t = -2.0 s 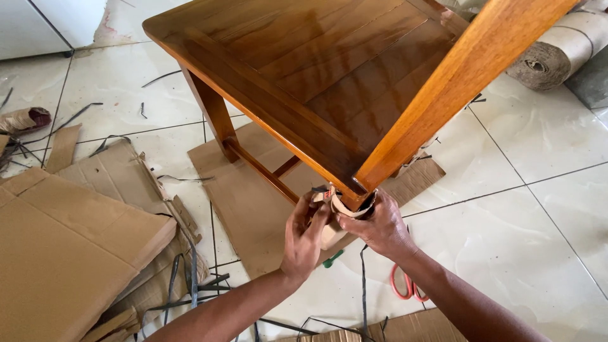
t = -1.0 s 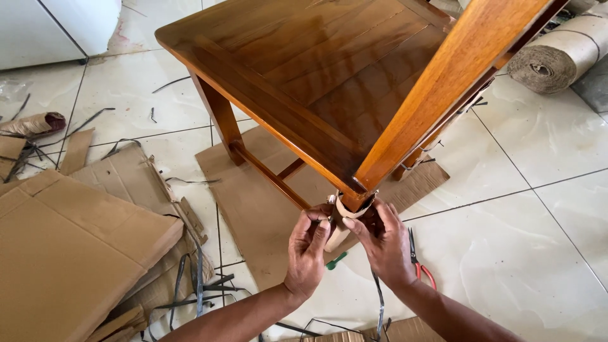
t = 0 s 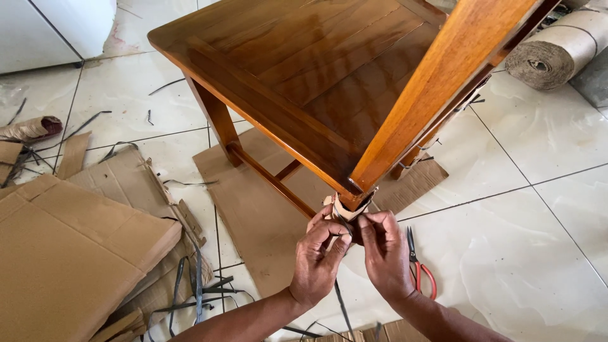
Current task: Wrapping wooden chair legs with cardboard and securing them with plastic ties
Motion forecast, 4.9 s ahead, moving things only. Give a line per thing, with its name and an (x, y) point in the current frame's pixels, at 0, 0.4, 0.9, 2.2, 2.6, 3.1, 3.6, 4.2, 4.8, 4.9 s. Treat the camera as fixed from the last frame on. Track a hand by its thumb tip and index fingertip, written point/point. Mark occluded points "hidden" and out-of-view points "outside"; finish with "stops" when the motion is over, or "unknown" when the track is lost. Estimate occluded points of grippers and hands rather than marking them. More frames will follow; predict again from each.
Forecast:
left hand: (352, 240)/(350, 243) (354, 245)/(353, 243) (340, 238)/(340, 234) (340, 229)/(341, 232) (343, 235)/(345, 238) (346, 237)/(343, 243) (344, 232)/(342, 239) (345, 231)/(343, 238) (343, 229)/(339, 237) (344, 230)/(337, 237)
right hand: (358, 227)/(359, 225) (349, 236)/(357, 228) (353, 238)/(352, 230) (358, 244)/(354, 239) (355, 237)/(355, 237) (357, 234)/(355, 231) (347, 237)/(343, 228) (357, 230)/(362, 223) (366, 239)/(360, 235) (370, 234)/(365, 237)

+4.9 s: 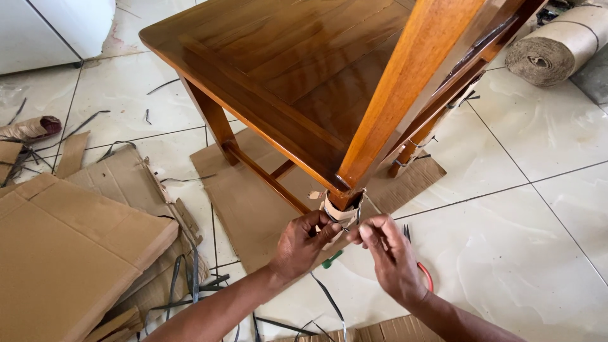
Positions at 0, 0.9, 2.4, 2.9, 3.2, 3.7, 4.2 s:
black plastic tie: (345, 228) (336, 217) (332, 213) (335, 216) (339, 220) (337, 227) (339, 226)
left hand: (339, 228)/(333, 235) (313, 208)/(319, 216) (315, 187)/(318, 183) (315, 204)/(313, 226) (327, 230)/(335, 231) (339, 241)/(347, 242) (334, 251)/(340, 247)
right hand: (365, 231)/(360, 234) (351, 222)/(353, 216) (342, 220)/(344, 236) (350, 214)/(358, 232) (355, 226)/(363, 233) (347, 238)/(342, 230) (339, 238)/(345, 238)

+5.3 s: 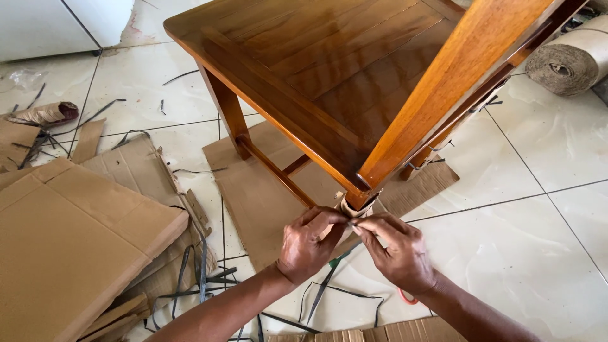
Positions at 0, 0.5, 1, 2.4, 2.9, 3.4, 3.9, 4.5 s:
red-handled scissors: (408, 298) (408, 298) (408, 298) (408, 298) (408, 298) (408, 298) (408, 298) (414, 267)
left hand: (342, 226)/(345, 220) (342, 227)/(343, 221) (340, 227)/(340, 222) (336, 225)/(339, 225) (337, 223)/(338, 220) (340, 222)/(338, 217) (351, 241)/(358, 244) (339, 240)/(340, 242)
right hand: (359, 231)/(359, 224) (359, 232)/(353, 220) (351, 229)/(352, 223) (364, 237)/(367, 236) (374, 247)/(372, 242) (369, 262)/(365, 260) (378, 271)/(373, 267) (413, 283)/(425, 268)

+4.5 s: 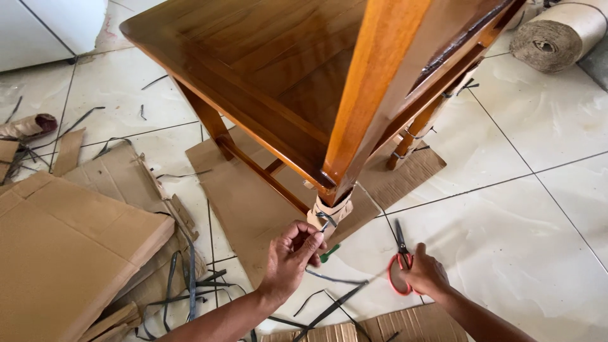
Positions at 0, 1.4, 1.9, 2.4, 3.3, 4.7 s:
red-handled scissors: (403, 256) (340, 264) (335, 266) (357, 272) (389, 270) (389, 270)
long black plastic tie: hidden hidden hidden (317, 258) (336, 260) (357, 286)
left hand: (319, 237)/(321, 239) (318, 241)/(320, 243) (319, 243)/(320, 245) (313, 247)/(315, 247) (328, 254)/(326, 251) (341, 220)/(320, 203)
right hand: (405, 271)/(416, 256) (346, 280)/(340, 251) (344, 277)/(339, 260) (371, 288)/(366, 269) (344, 273)/(338, 275) (354, 221)/(353, 222)

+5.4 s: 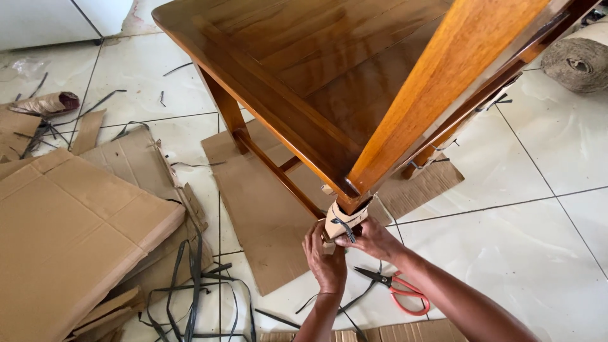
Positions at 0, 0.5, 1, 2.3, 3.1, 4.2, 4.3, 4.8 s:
long black plastic tie: (369, 287) (378, 260) (382, 259) (346, 258) (346, 256) (330, 246) stops
left hand: (344, 239)/(326, 222) (348, 237)/(317, 221) (322, 222)/(328, 223) (338, 256)/(345, 254) (353, 267)/(356, 270) (325, 252)/(328, 247) (325, 248)/(328, 251) (329, 251)/(334, 250)
right hand: (339, 243)/(335, 227) (343, 245)/(335, 227) (343, 240)/(337, 218) (354, 262)/(351, 263) (355, 288)/(356, 296) (340, 261)/(335, 254) (341, 262)/(334, 254) (336, 252)/(336, 247)

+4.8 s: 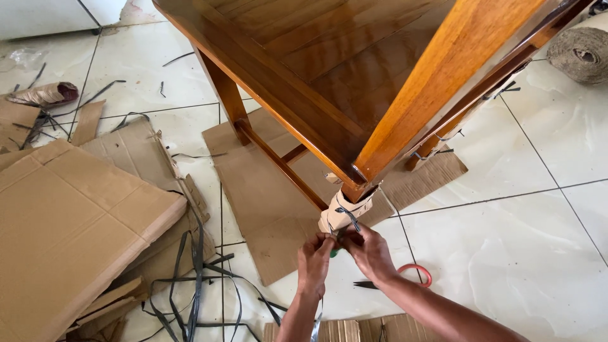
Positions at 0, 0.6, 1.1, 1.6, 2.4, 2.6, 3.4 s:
left hand: (333, 241)/(337, 240) (336, 241)/(340, 246) (339, 245)/(342, 247) (339, 243)/(342, 248) (332, 242)/(338, 248) (327, 241)/(335, 245) (317, 205)/(326, 216)
right hand: (339, 242)/(340, 237) (342, 240)/(345, 234) (331, 244)/(337, 243) (339, 241)/(353, 235) (345, 240)/(349, 239) (341, 241)/(344, 237) (350, 234)/(351, 233)

